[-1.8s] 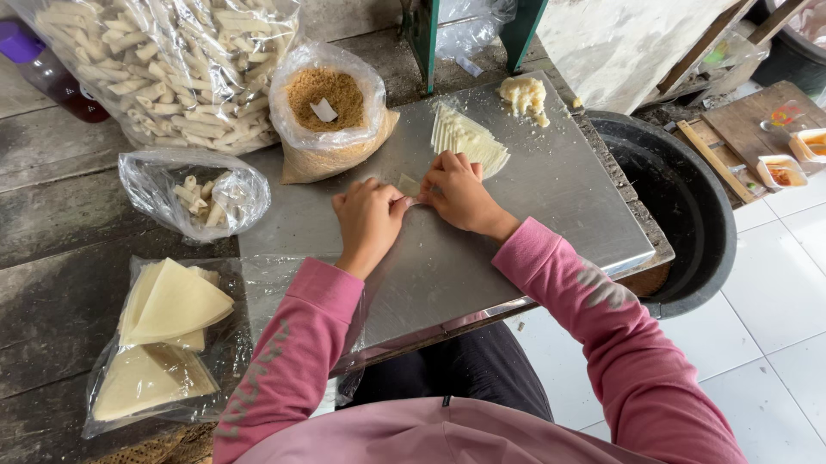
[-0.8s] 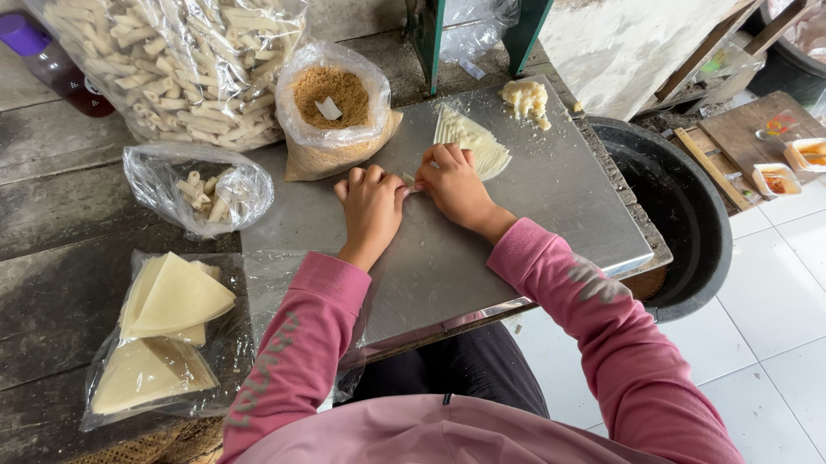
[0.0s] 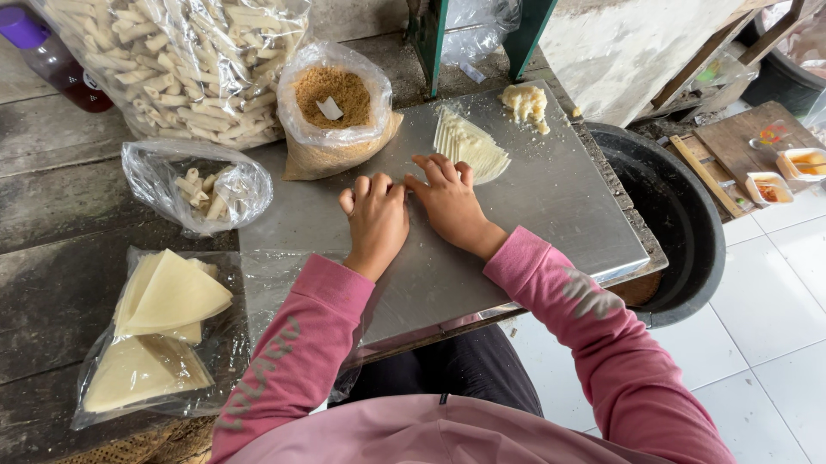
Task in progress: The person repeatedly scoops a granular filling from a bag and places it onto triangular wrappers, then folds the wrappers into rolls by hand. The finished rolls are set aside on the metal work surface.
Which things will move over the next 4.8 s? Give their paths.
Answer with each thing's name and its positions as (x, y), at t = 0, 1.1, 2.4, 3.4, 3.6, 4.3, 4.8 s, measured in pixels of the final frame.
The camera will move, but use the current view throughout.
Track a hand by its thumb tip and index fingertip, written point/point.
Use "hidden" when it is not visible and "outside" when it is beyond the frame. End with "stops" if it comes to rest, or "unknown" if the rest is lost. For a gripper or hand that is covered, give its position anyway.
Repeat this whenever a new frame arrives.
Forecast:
pale pastry wrapper: (405, 188) (386, 189) hidden hidden hidden hidden hidden
pale pastry wrapper: hidden hidden (473, 163) (469, 147) (417, 184) (415, 195) (410, 201)
left hand: (397, 201)/(402, 194) (374, 196)/(375, 194) (455, 170)/(457, 164) (415, 178)/(422, 175) (402, 188)/(407, 192) (399, 204)/(393, 195) (399, 203)/(395, 194)
right hand: (428, 197)/(407, 179) (457, 164)/(431, 141) (476, 154)/(478, 150) (458, 137)/(457, 133) (422, 200)/(417, 194) (326, 94)/(325, 92) (322, 106)/(313, 102)

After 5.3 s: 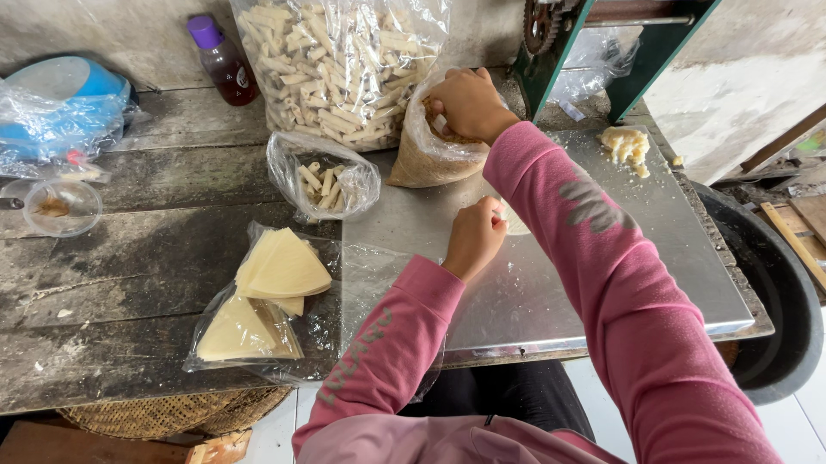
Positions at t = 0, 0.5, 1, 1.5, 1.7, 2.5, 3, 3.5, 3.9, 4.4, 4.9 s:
small white plastic scoop: (439, 122) (445, 134) (467, 105) (527, 189) (511, 212) (516, 223) (521, 209) (510, 208) (533, 209) (451, 134) (451, 134)
right hand: (447, 132)/(446, 118) (451, 127)/(449, 122) (479, 92)/(479, 91) (543, 181)/(541, 182) (524, 204)/(524, 202) (532, 212)/(532, 210) (536, 202)/(537, 196) (519, 200)/(518, 194) (546, 197)/(543, 192) (503, 100)/(509, 87) (545, 229)/(556, 225)

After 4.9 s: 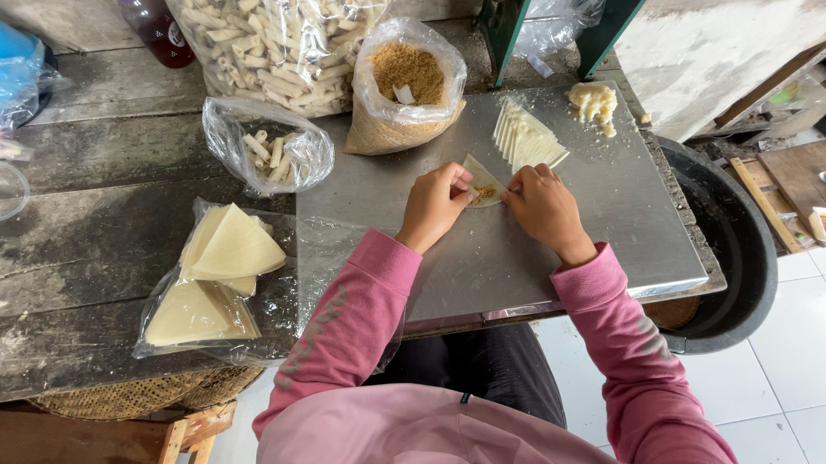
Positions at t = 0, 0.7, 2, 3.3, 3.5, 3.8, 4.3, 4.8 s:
pale pastry wrapper: (483, 184) (474, 181) (475, 176) (476, 172) (468, 176) (474, 180) (475, 176) (472, 170)
left hand: (472, 194)/(467, 178) (468, 191)/(468, 187) (473, 192)/(467, 191) (476, 187)/(472, 187) (474, 182)/(463, 172) (475, 188)/(464, 186) (475, 179)/(469, 176) (468, 168)/(462, 166)
right hand: (505, 194)/(516, 189) (490, 193)/(483, 181) (480, 207)/(477, 190) (484, 189)/(486, 183) (476, 185)/(485, 179) (481, 189)/(487, 181) (480, 182)/(484, 173) (477, 168)/(480, 162)

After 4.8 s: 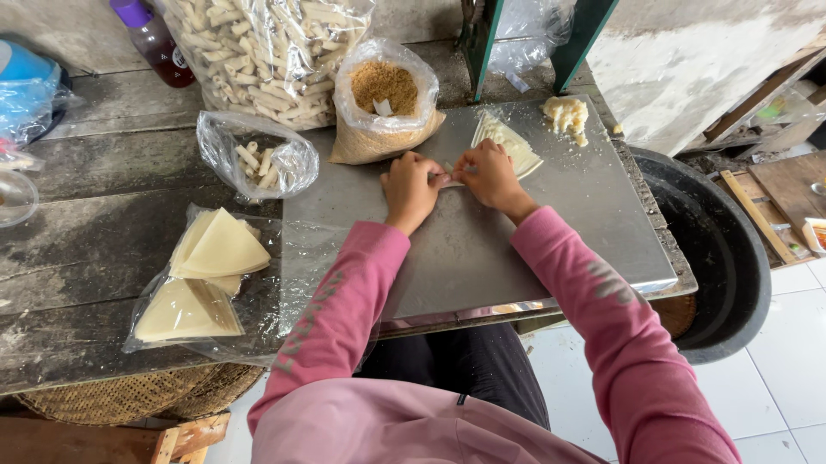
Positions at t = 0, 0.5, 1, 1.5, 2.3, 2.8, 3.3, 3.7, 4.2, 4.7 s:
pale pastry wrapper: (450, 179) (448, 172) (436, 161) (442, 166) hidden hidden hidden hidden hidden hidden
pale pastry wrapper: hidden hidden hidden hidden (515, 166) (510, 155) (524, 113) (460, 188) (461, 191) (454, 194)
left hand: (446, 178)/(440, 175) (440, 167)/(430, 167) (427, 169)/(425, 156) (442, 169)/(437, 162) (442, 190)/(450, 180) (493, 162)/(498, 155) (458, 161)/(464, 158) (441, 177)/(431, 177) (440, 194)/(432, 178) (439, 194)/(432, 179)
right hand: (456, 177)/(458, 172) (454, 168)/(460, 164) (448, 132)/(461, 120) (446, 169)/(448, 164) (505, 181)/(506, 167) (508, 169)/(510, 157) (523, 105)/(525, 98) (455, 163)/(452, 158) (392, 92)/(395, 89) (388, 118)/(380, 108)

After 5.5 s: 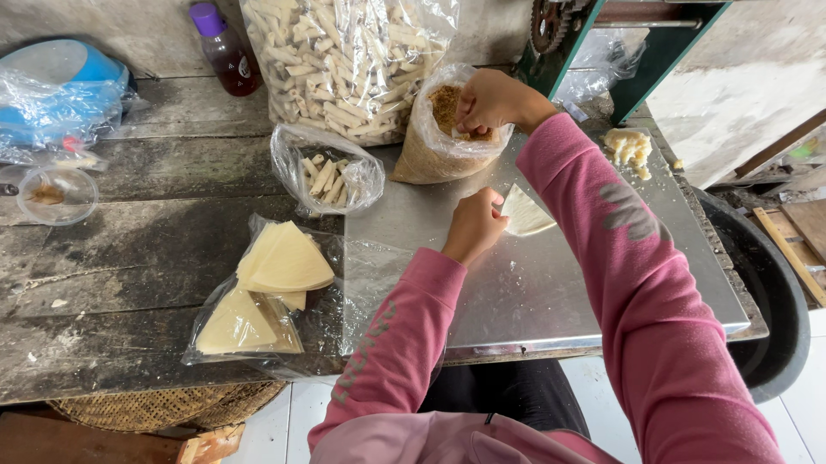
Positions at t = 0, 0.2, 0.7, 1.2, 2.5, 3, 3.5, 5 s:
small white plastic scoop: (461, 133) (463, 127) (525, 117) (518, 212) (454, 127) stops
left hand: (506, 218)/(498, 201) (506, 217)/(497, 202) (502, 218)/(498, 204) (499, 222)/(496, 206) (517, 225)/(502, 193) (510, 210)/(509, 194) (519, 221)/(513, 199) (517, 213)/(512, 213)
right hand: (461, 129)/(459, 124) (464, 115)/(467, 113) (530, 104)/(532, 104) (522, 200)/(525, 199) (492, 87)/(506, 77) (561, 225)/(558, 214) (543, 217)/(539, 208) (525, 218)/(523, 215)

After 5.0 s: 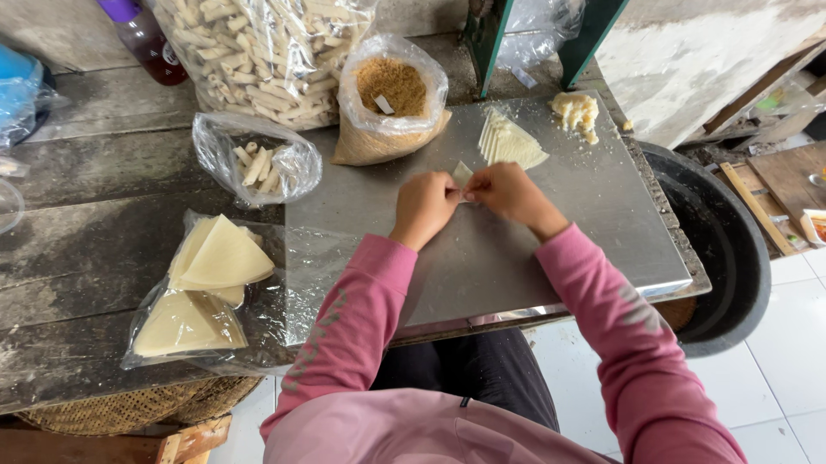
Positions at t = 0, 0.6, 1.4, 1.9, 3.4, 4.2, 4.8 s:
pale pastry wrapper: (463, 182) (463, 179) (461, 182) (461, 180) (453, 170) (444, 144) hidden
left hand: (459, 191)/(455, 191) (460, 193)/(454, 195) (457, 186)/(448, 184) (457, 181)/(452, 180) (442, 174)/(439, 168) (428, 154)/(423, 146) (270, 148)/(264, 154)
right hand: (469, 195)/(467, 192) (470, 196)/(472, 191) (471, 185)/(476, 181) (471, 181)/(468, 176) (452, 183)/(451, 163) (462, 172)/(466, 142) (502, 144)/(508, 132)

